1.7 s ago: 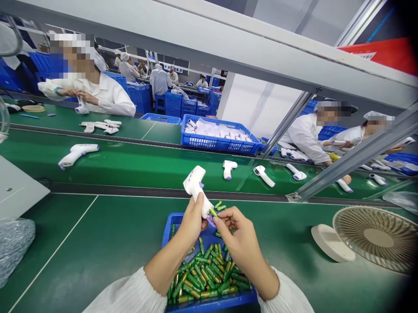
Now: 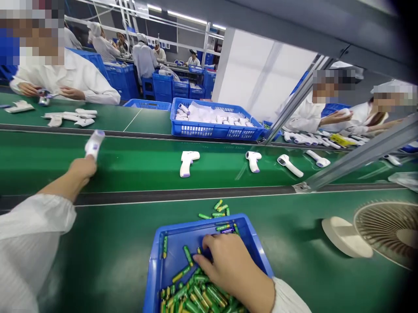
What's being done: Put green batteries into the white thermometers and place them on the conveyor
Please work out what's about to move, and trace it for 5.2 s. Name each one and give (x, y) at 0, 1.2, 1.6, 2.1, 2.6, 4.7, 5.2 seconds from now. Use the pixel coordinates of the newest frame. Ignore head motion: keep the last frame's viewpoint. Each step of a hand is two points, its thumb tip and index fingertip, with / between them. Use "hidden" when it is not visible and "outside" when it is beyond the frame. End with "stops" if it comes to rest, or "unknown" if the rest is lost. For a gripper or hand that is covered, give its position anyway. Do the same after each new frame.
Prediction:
white and purple thermometer: (94, 145) (174, 247) (186, 234) (193, 241) (202, 239) (322, 181) (322, 181)
white and purple thermometer: hidden hidden hidden hidden hidden (58, 155) (172, 168)
left hand: (96, 156)/(97, 156) (186, 195)/(195, 202) (194, 196)/(204, 206) (199, 200)/(206, 218) (204, 204)/(204, 220) (64, 162)/(53, 157) (177, 159)/(186, 166)
right hand: (201, 254)/(208, 254) (224, 248)/(222, 249) (218, 235)/(212, 228) (206, 243)/(200, 227) (205, 234)/(202, 233) unknown

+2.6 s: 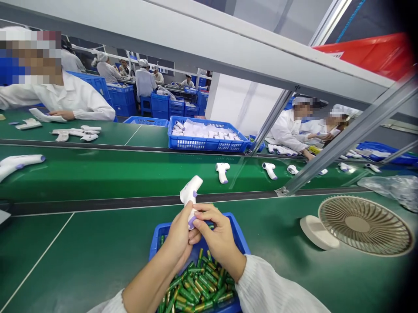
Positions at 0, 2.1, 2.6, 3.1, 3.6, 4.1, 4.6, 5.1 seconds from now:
white and purple thermometer: (191, 198) (259, 171) stops
white and purple thermometer: (16, 163) (69, 166) (173, 172) (188, 179) (198, 181) (207, 181) (210, 181) (214, 184)
left hand: (195, 198)/(196, 213) (77, 171)/(68, 167) (174, 166)/(182, 172) (211, 185)/(208, 188) (206, 179)/(205, 187) (212, 183)/(213, 189) (213, 183)/(214, 189) (217, 187)/(219, 193)

